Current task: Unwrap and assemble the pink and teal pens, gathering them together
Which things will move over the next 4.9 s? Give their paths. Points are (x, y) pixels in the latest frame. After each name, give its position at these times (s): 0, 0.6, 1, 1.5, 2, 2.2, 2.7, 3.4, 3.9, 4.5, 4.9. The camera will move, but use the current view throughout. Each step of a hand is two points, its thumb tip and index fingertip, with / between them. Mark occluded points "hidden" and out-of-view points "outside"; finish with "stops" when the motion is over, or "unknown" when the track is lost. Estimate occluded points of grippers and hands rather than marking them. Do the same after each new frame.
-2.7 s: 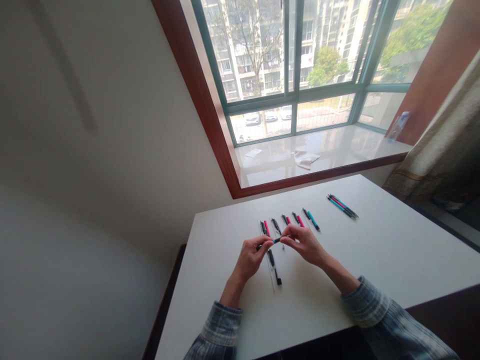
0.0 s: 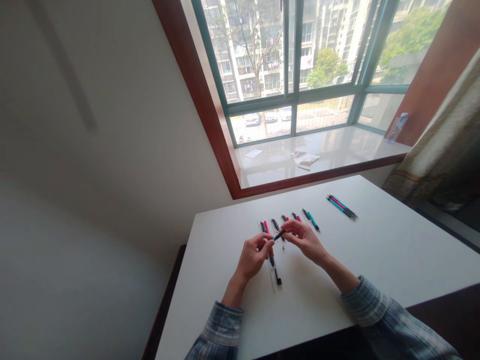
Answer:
teal pen barrel: (267, 244) (267, 243) (266, 245) (254, 240) (256, 242) (256, 243) (255, 243) (257, 242) (258, 243) (258, 249) (263, 252)
black pen grip section: (280, 234) (282, 232) (291, 222) (293, 236) (288, 249) (288, 252) (290, 252) (288, 254) stops
thin white ink refill: hidden hidden (280, 234) (255, 223) (259, 223) (259, 223) (259, 224) (261, 225) (262, 225) (267, 227) (280, 246)
left hand: (275, 241)/(277, 242) (275, 241)/(276, 241) (275, 243)/(275, 243) (257, 230)/(257, 229) (259, 231)/(259, 230) (259, 231)/(259, 231) (259, 232)/(259, 231) (260, 232)/(261, 232) (261, 233)/(261, 232) (265, 235)/(266, 231) (279, 250)/(282, 247)
right hand: (283, 234)/(281, 229) (287, 231)/(287, 220) (296, 221)/(295, 213) (290, 232)/(289, 229) (290, 248)/(286, 246) (296, 256)/(285, 241) (300, 262)/(285, 244) (297, 264)/(283, 244) (298, 263)/(283, 246) (290, 250)/(287, 239) (290, 248)/(286, 238)

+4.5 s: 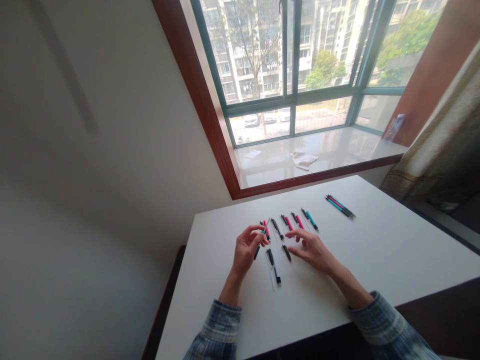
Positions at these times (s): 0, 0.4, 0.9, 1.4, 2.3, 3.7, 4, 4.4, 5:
thin white ink refill: (266, 226) (279, 244) (281, 246) (271, 232) (272, 230) (280, 242) (279, 242) (293, 240) (284, 261)
left hand: (265, 234)/(266, 230) (278, 248)/(281, 246) (280, 251)/(283, 248) (267, 238)/(270, 236) (268, 238)/(270, 235) (279, 247)/(280, 244) (278, 247)/(280, 245) (273, 241)/(273, 239) (272, 241)/(274, 239)
right hand: (289, 248)/(286, 238) (289, 246)/(285, 237) (293, 240)/(291, 239) (294, 234)/(291, 233) (282, 252)/(275, 249) (289, 234)/(286, 236) (282, 244)/(278, 242) (292, 240)/(289, 234) (287, 268)/(285, 272)

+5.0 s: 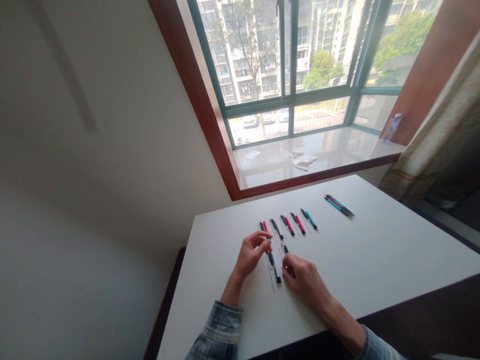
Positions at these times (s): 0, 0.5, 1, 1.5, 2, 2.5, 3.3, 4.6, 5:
teal pen barrel: (259, 246) (258, 246) (258, 244) (258, 244) (263, 248) (273, 244) (282, 235) (293, 258) (294, 259)
thin white ink refill: (283, 261) (285, 266) (289, 272) stops
left hand: (272, 241)/(273, 239) (271, 241)/(273, 239) (271, 240)/(273, 238) (271, 239)/(272, 238) (270, 238)/(269, 238) (265, 235)/(263, 236) (275, 242)/(274, 241) (271, 240)/(269, 241) (271, 239)/(269, 240)
right hand: (287, 268)/(285, 272) (291, 268)/(284, 271) (287, 241)/(280, 242) (288, 244)/(280, 245) (281, 249)/(282, 252) (279, 255)/(280, 250) (295, 232)/(292, 229) (300, 266)/(294, 256) (299, 270)/(293, 265)

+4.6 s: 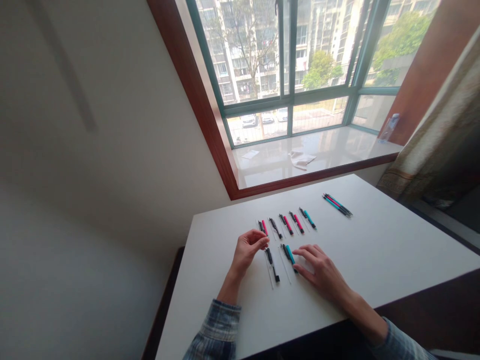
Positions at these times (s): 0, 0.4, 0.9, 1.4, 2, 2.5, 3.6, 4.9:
teal pen with black grip: (335, 205) (335, 205) (335, 205) (335, 205) (335, 205) (335, 205) (335, 205) (325, 204)
left hand: (269, 238)/(267, 239) (269, 238)/(267, 239) (270, 239)/(267, 239) (271, 239)/(271, 241) (277, 249)/(274, 251) (280, 255)/(280, 253) (269, 239)/(271, 239) (266, 237)/(268, 237)
right hand: (297, 264)/(291, 254) (297, 269)/(291, 263) (297, 269)/(291, 267) (296, 270)/(290, 267) (283, 260)/(282, 261) (283, 255)/(282, 259) (288, 259)/(287, 261) (325, 205)/(323, 201)

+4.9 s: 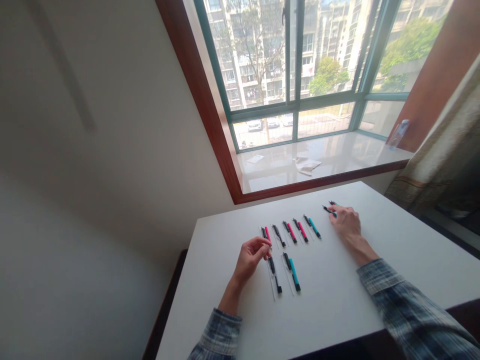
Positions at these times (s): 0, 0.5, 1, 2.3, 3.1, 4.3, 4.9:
teal pen with black grip: (332, 213) (318, 204) (267, 242) (272, 243) (270, 240) (253, 235) (255, 238)
small metal pen tip: hidden hidden (265, 219) (285, 235) (281, 232) (295, 230) (296, 250)
left hand: (271, 246)/(272, 247) (270, 243)/(272, 245) (264, 237)/(270, 242) (269, 240)/(269, 252) (267, 238)/(267, 247) (253, 235)/(252, 232) (258, 237)/(257, 230)
right hand: (332, 214)/(330, 210) (318, 201)/(317, 192) (272, 253)/(261, 256) (283, 230)/(295, 241) (281, 231)/(286, 239) (296, 231)/(293, 230) (299, 252)/(298, 256)

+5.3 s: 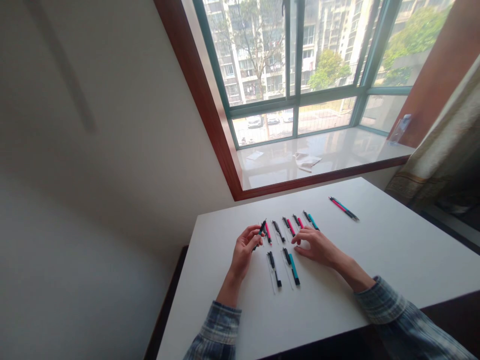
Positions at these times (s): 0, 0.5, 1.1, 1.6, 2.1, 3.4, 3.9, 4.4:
teal pen with black grip: (259, 235) (265, 236) (269, 240) (270, 240) (270, 240) (269, 239) (272, 240) (273, 240)
left hand: (261, 235)/(262, 229) (271, 240)/(270, 235) (273, 241)/(273, 238) (271, 239)/(273, 247) (271, 238)/(273, 247) (274, 241)/(274, 239) (275, 242)/(274, 243) (275, 242)/(271, 254)
right hand: (295, 247)/(294, 246) (272, 234)/(287, 239) (275, 227)/(291, 237) (276, 227)/(291, 237) (277, 228)/(291, 237) (279, 225)/(292, 240) (278, 225)/(292, 237) (278, 227)/(294, 236)

